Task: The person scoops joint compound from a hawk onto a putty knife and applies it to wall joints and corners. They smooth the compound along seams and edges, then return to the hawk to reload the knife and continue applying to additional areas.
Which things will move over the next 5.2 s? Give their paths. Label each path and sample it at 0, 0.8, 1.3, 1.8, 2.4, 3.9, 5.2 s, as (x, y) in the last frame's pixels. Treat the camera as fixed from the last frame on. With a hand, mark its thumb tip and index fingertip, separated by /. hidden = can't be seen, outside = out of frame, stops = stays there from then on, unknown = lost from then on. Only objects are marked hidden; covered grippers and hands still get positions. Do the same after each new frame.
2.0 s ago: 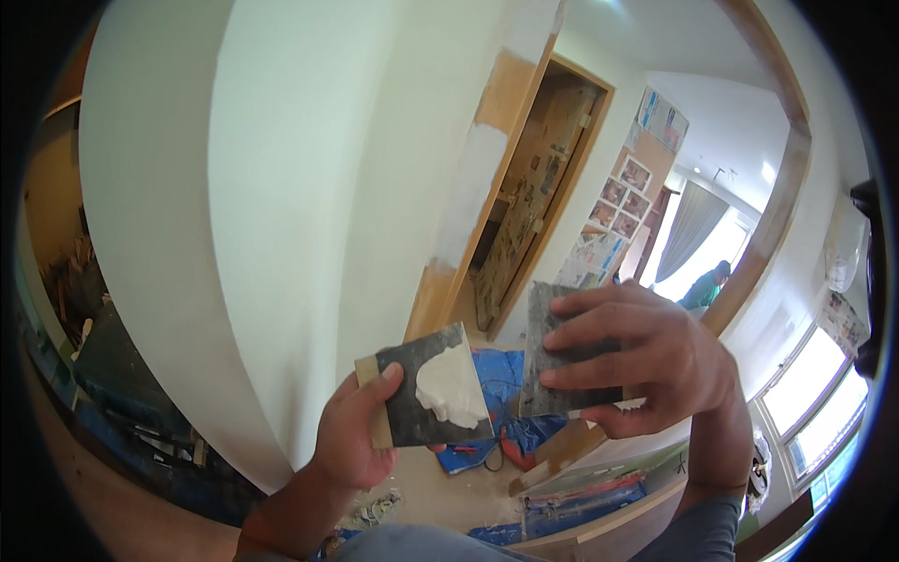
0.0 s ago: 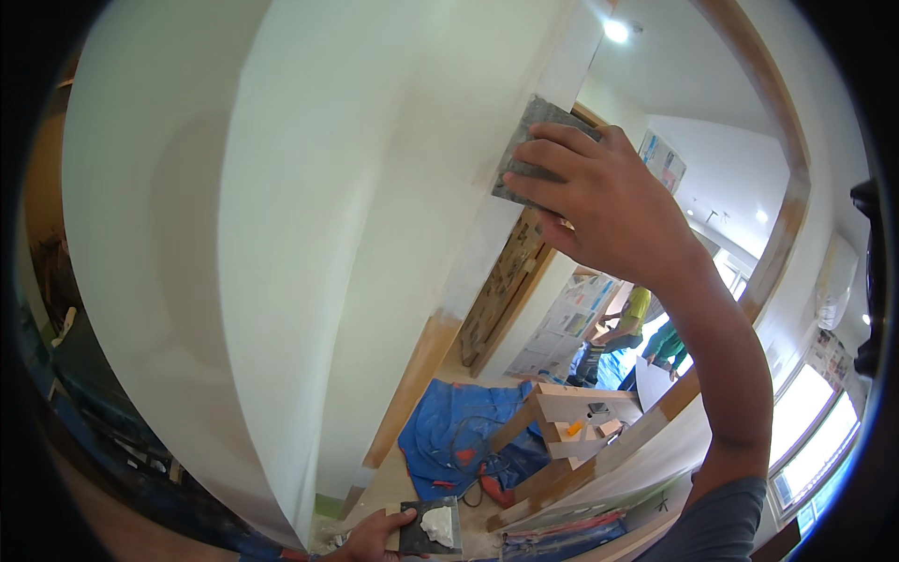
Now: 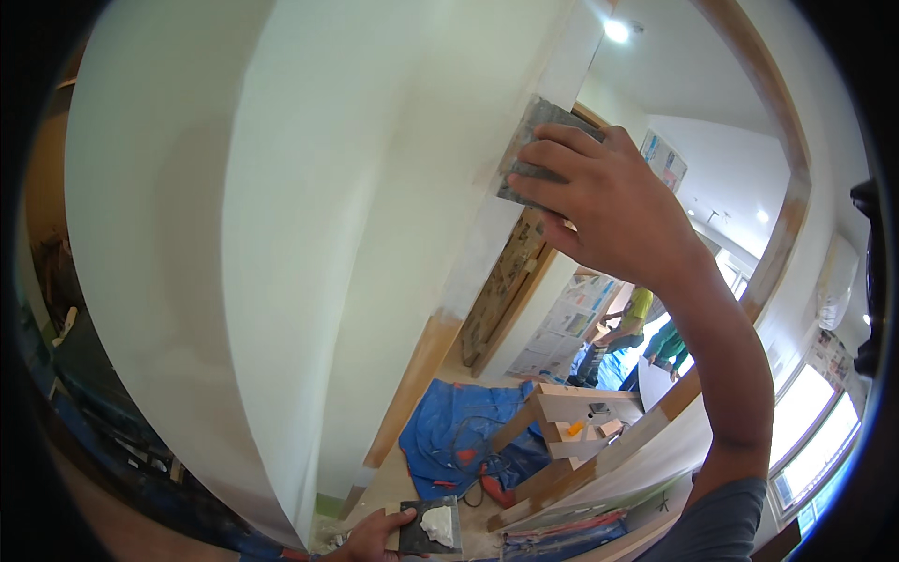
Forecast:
metal putty scraper with wooden grip: (426, 527) (420, 532) (414, 535) (412, 536) (412, 541) (420, 501) (383, 549)
metal putty scraper with wooden grip: (553, 159) (521, 172) (512, 188) (533, 210) (495, 218) (515, 466) (493, 233)
left hand: (422, 534)/(428, 517) (412, 537)/(418, 523) (396, 518)/(414, 522) (393, 521)/(407, 522) (396, 526)/(413, 532) (399, 480)/(422, 471) (365, 527)/(385, 527)
right hand: (551, 207)/(526, 183) (527, 222)/(493, 194) (520, 239)/(489, 211) (539, 257)/(509, 234) (499, 271)/(473, 242) (538, 509)/(499, 490) (501, 283)/(463, 256)

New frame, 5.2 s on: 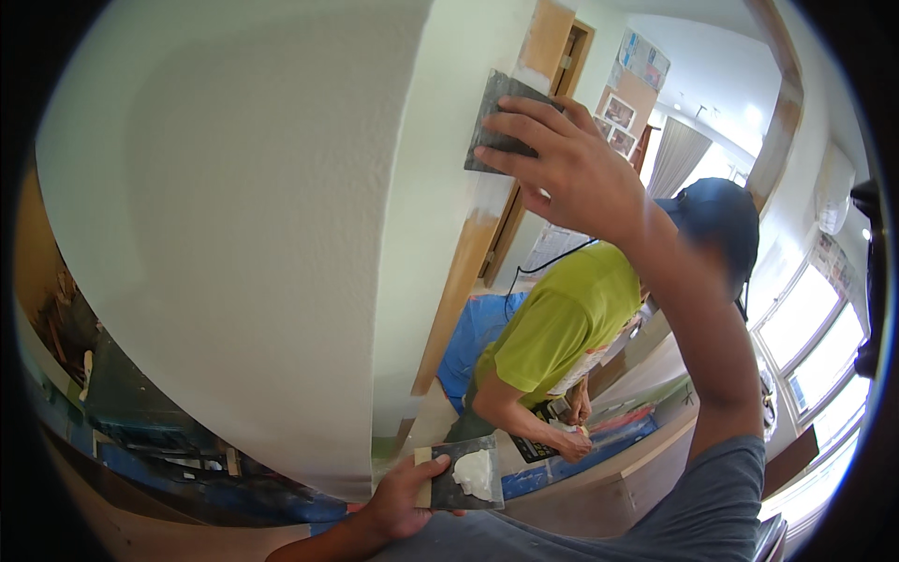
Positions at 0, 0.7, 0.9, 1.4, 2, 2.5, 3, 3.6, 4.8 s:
metal putty scraper with wooden grip: (461, 475) (456, 497) (459, 509) outside outside outside (441, 534) outside (498, 442)
metal putty scraper with wooden grip: (517, 129) (500, 152) (507, 152) (620, 411) (589, 520) (586, 531) outside (586, 541) (583, 174)
left hand: (440, 457)/(456, 451) (437, 478)/(455, 473) (439, 490)/(456, 486) (391, 559)/(418, 532) outside outside/(434, 555) (383, 518)/(424, 507) (397, 545)/(443, 527) (489, 450)/(482, 425)
right hand: (531, 177)/(491, 155) (510, 203)/(473, 175) (514, 202)/(487, 171) (618, 474)/(617, 411) (651, 541)/(602, 461) (644, 555)/(608, 468) outside outside/(555, 550) (579, 230)/(571, 198)

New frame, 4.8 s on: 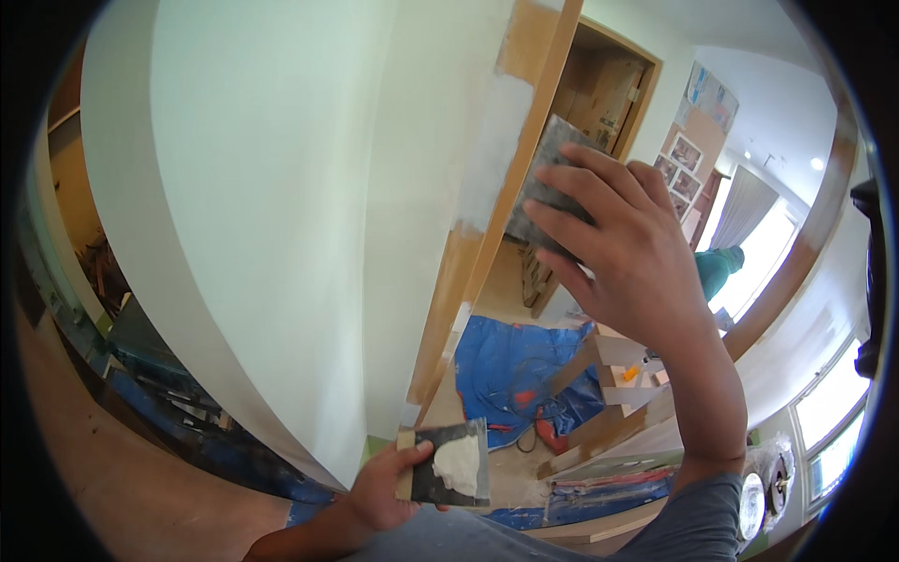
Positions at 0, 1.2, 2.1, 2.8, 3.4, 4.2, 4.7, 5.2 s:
metal putty scraper with wooden grip: (445, 464) (443, 483) (439, 486) (435, 486) (431, 489) (407, 404) (420, 425) (417, 429)
metal putty scraper with wooden grip: (565, 190) (498, 182) (475, 193) (483, 202) (460, 207) (474, 415) (521, 373) (492, 412)
left hand: (430, 467)/(439, 443) (427, 466)/(442, 466) (421, 467)/(437, 468) (416, 469)/(432, 468) (415, 469)/(430, 470) (370, 390)/(399, 382) (388, 401)/(421, 394) (394, 403)/(422, 393)
right hand: (559, 254)/(546, 215) (502, 230)/(477, 213) (481, 241)/(457, 222) (492, 255)/(466, 230) (469, 254)/(442, 229) (507, 477)/(476, 403) (533, 420)/(492, 392) (514, 460)/(470, 441)

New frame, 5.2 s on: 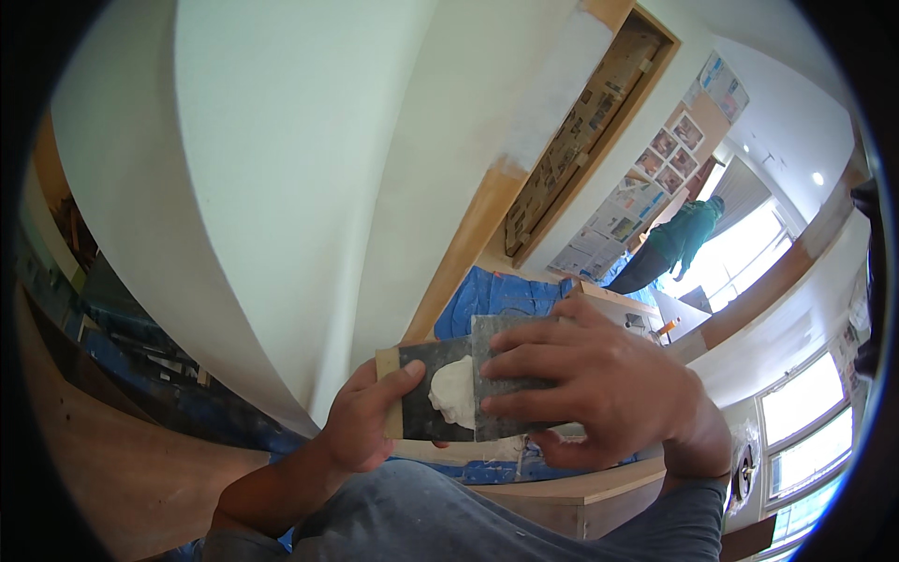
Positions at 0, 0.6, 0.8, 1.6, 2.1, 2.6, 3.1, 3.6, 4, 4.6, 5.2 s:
metal putty scraper with wooden grip: (435, 389) (452, 440) (452, 438) (447, 436) (444, 435) (424, 381) (411, 375) (404, 372) (420, 412) (418, 443) (423, 409)
metal putty scraper with wooden grip: (531, 375) (514, 196) (507, 185) (488, 204) (526, 200) (498, 407) (530, 359) (487, 423) (448, 426) (492, 416) (500, 407)
left hand: (412, 361)/(439, 348) (429, 416)/(445, 419) (429, 416)/(445, 417) unknown
right hand: (551, 427)/(509, 408) (520, 249)/(493, 218) (515, 233)/(488, 201) (494, 253)/(471, 217) (516, 258)/(501, 220) (506, 460)/(476, 416) (548, 370)/(529, 345) (517, 420)/(485, 409) (479, 421)/(446, 417) (525, 412)/(489, 400) (495, 427)/(510, 388)

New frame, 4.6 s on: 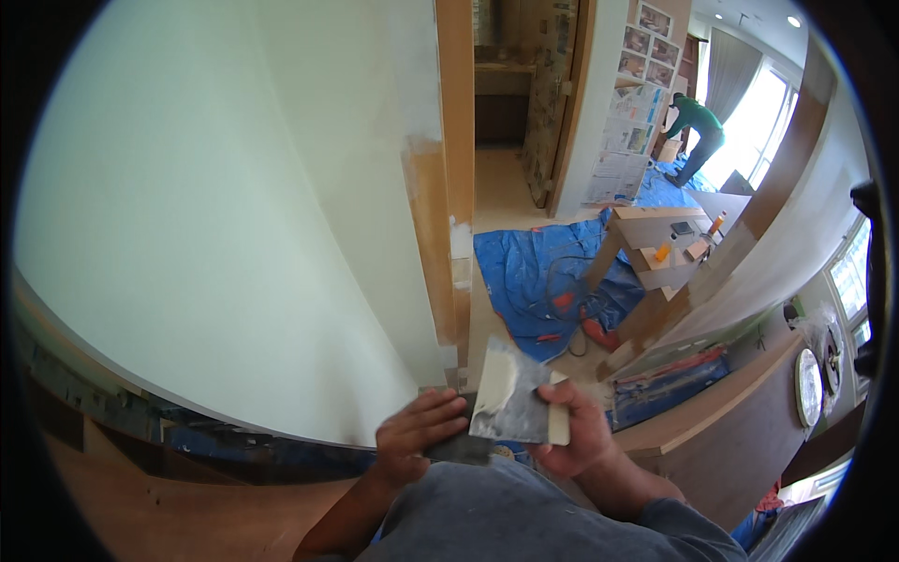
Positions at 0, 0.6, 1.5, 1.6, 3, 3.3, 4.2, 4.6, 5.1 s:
metal putty scraper with wooden grip: (455, 438) (453, 404) (451, 397) (454, 396) (518, 481) (463, 486) (403, 509) (453, 524) (458, 522)
metal putty scraper with wooden grip: (517, 395) (517, 386) (528, 371) (537, 360) (625, 371) (555, 424) (471, 458) (472, 282) (475, 294)
left hand: (440, 429)/(460, 413) (421, 400)/(448, 393) (422, 388)/(449, 380) (425, 388)/(453, 381) (500, 465)/(526, 463) (434, 476)/(463, 467) (383, 504)/(407, 485) (436, 515)/(452, 502) (441, 513)/(457, 501)
right hand: (552, 382)/(509, 379) (522, 405)/(515, 365) (525, 392)/(514, 349) (538, 380)/(530, 341) (676, 360)/(636, 333) (603, 429)/(570, 382) (505, 482)/(467, 472) (489, 320)/(458, 301) (487, 323)/(459, 308)

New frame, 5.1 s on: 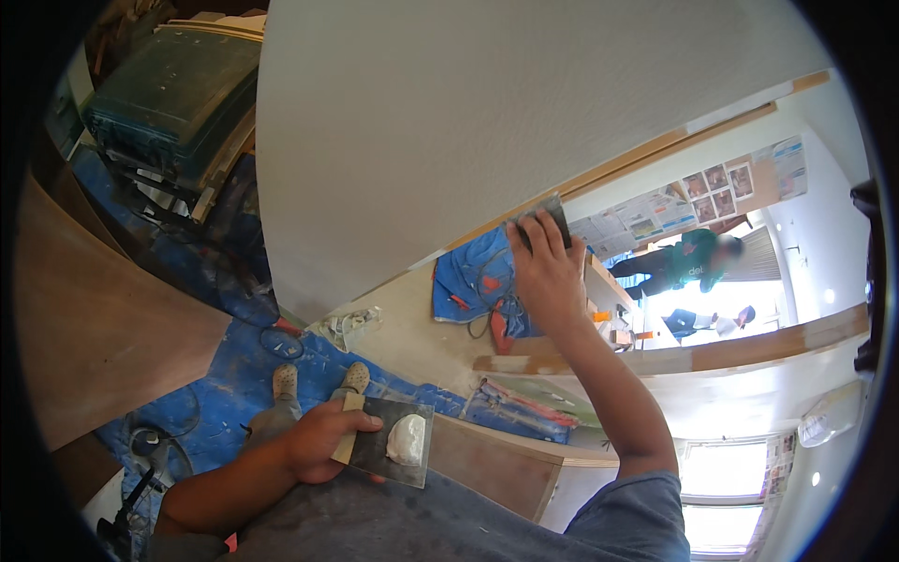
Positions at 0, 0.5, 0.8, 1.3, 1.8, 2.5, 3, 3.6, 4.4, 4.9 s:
metal putty scraper with wooden grip: (385, 440) (379, 440) (378, 439) (377, 439) (380, 441) (377, 446) (374, 430) (411, 400) (390, 405) (360, 410)
metal putty scraper with wooden grip: (539, 229) (558, 208) (562, 217) (539, 220) (518, 220) (515, 219) (514, 276) (493, 389) (481, 406) (502, 342)
left hand: (374, 421)/(390, 414) (369, 421)/(386, 414) (366, 420)/(383, 415) (366, 422)/(385, 416) (371, 425)/(387, 416) (367, 429)/(385, 425) (358, 412)/(382, 406) (392, 371)/(419, 362) (379, 381)/(403, 373) (344, 388)/(367, 385)
right hand: (525, 260)/(516, 228) (532, 231)/(522, 197) (537, 241)/(530, 207) (518, 244)/(508, 210) (500, 243)/(491, 213) (498, 245)/(492, 216) (498, 312)/(500, 273) (487, 435)/(478, 396) (505, 455)/(467, 429) (562, 340)/(502, 310)

